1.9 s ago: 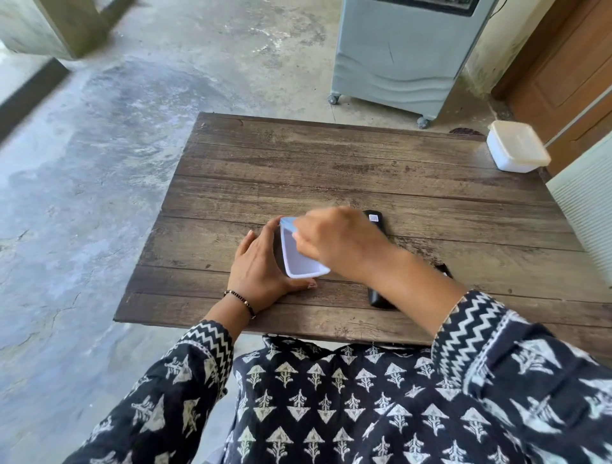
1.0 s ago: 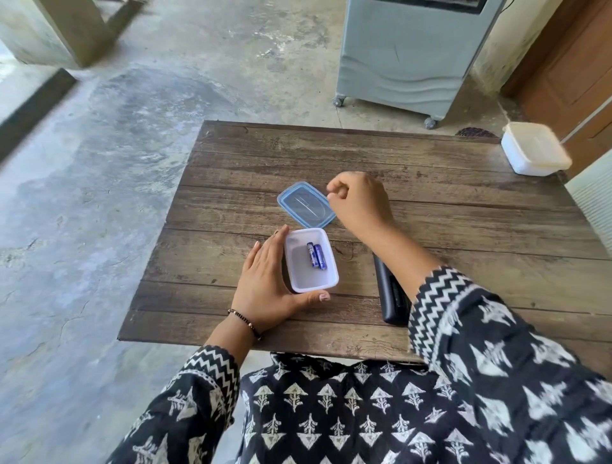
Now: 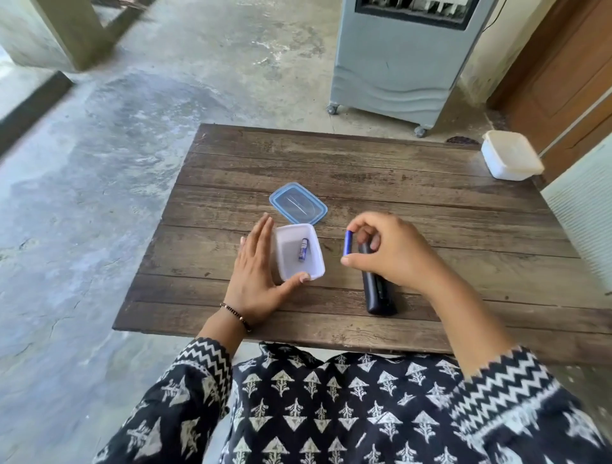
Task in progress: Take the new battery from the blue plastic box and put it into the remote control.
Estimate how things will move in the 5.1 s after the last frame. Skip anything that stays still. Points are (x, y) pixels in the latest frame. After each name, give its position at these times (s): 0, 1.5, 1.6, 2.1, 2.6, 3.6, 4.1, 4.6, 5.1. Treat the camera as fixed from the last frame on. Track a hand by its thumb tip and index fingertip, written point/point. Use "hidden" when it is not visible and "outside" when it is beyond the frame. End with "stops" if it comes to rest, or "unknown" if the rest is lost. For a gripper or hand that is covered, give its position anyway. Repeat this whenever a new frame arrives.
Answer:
black remote control: (376, 272) (369, 252) (371, 252) (377, 253) (378, 254) (380, 253) (383, 262) (386, 264) (352, 251)
blue battery: (348, 243) (407, 270) (404, 269) (399, 273) (424, 261) (390, 280) (390, 278) (392, 273) (350, 257)
left hand: (309, 270)/(271, 218) (353, 251)/(376, 255) (359, 251)/(378, 252) (366, 253)/(384, 257) (368, 253)/(385, 253) (375, 255)/(393, 254) (376, 260)/(394, 261) (379, 262)/(397, 258) (341, 249)/(360, 242)
right hand: (339, 261)/(346, 236) (417, 277)/(412, 267) (415, 275)/(411, 267) (412, 278)/(405, 266) (421, 261)/(427, 242) (390, 296)/(388, 278) (403, 293)/(392, 287) (428, 301)/(393, 275) (418, 278)/(396, 262)

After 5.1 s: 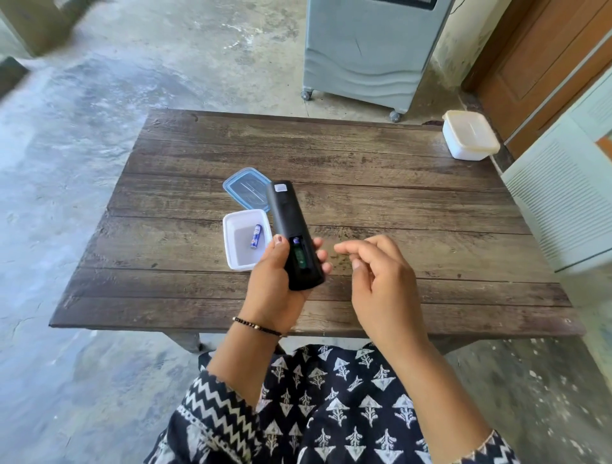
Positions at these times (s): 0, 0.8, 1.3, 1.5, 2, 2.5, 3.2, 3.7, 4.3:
black remote control: (295, 234) (192, 237) (248, 226) (302, 239) (323, 244) (317, 244) (321, 249) (321, 255) (318, 259)
blue battery: (296, 241) (197, 243) (253, 234) (306, 247) (327, 253) (322, 254) hidden hidden hidden
blue battery: (255, 236) (288, 237) (315, 238) (331, 264) (372, 272) (338, 277) (330, 274) (327, 274) (325, 280)
left hand: (286, 233)/(308, 226) (181, 238)/(206, 228) (240, 224)/(261, 214) (296, 238)/(316, 236) (315, 244)/(337, 242) (312, 245)/(333, 241) (317, 250)/(335, 254) (317, 255)/(334, 259) (312, 257)/(332, 250)
right hand: (360, 259)/(337, 244) (250, 230)/(240, 232) (318, 241)/(321, 224) (333, 268)/(339, 259) (373, 278)/(385, 269) (344, 282)/(348, 280) (342, 290)/(332, 285) (335, 285)/(325, 285) (385, 273)/(374, 259)

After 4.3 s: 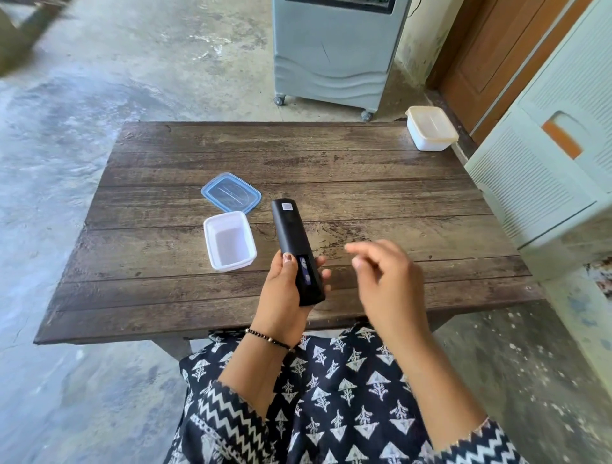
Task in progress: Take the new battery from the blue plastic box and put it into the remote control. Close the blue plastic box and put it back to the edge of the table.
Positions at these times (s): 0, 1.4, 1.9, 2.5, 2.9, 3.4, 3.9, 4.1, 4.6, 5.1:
black remote control: (297, 252) (300, 251) (301, 251) (302, 253) (302, 260) (301, 257) (329, 250) stops
left hand: (291, 250)/(310, 242) (297, 256)/(313, 245) (302, 262)/(317, 250) (297, 259)/(320, 255) (299, 264)/(325, 263) (299, 266)/(320, 259) (323, 278)/(323, 254) (327, 279)/(330, 257) (254, 248)/(236, 221) (252, 268)/(202, 205)
right hand: (359, 258)/(348, 246) (314, 297)/(315, 263) (312, 295)/(309, 268) (323, 294)/(317, 285) (330, 300)/(319, 285) (317, 305)/(318, 285) (340, 285)/(327, 277) (346, 288)/(345, 273) (288, 231)/(289, 230) (247, 218)/(248, 209)

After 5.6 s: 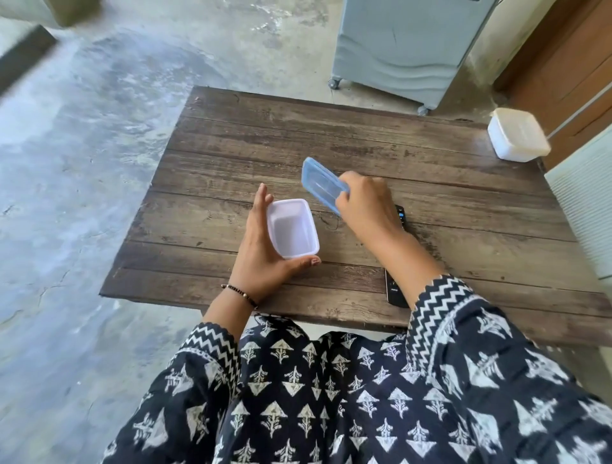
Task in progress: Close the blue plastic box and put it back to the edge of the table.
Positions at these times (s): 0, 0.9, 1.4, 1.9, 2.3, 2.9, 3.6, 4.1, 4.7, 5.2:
small white plastic box: (293, 230) (308, 248) (308, 247) (308, 248) (313, 254) (331, 278) (229, 245) (141, 269) (137, 271) (137, 271)
blue plastic lid: (325, 186) (309, 244) (309, 244) (308, 245) (312, 252) (332, 277) (227, 242) (139, 266) (134, 268) (134, 268)
left hand: (322, 258)/(263, 183) (315, 275)/(267, 195) (316, 286)/(282, 209) (297, 260)/(279, 207) (292, 232)/(299, 261) (301, 227)/(307, 259) (191, 223)/(199, 231) (99, 262)/(106, 266) (91, 241)/(91, 239) (382, 286)/(371, 262)
right hand: (350, 188)/(345, 189) (337, 245)/(336, 255) (329, 240)/(335, 258) (326, 244)/(323, 242) (326, 227)/(326, 263) (326, 220)/(343, 261) (259, 238)/(261, 232) (173, 255)/(177, 247) (218, 257)/(220, 253) (406, 281)/(411, 269)

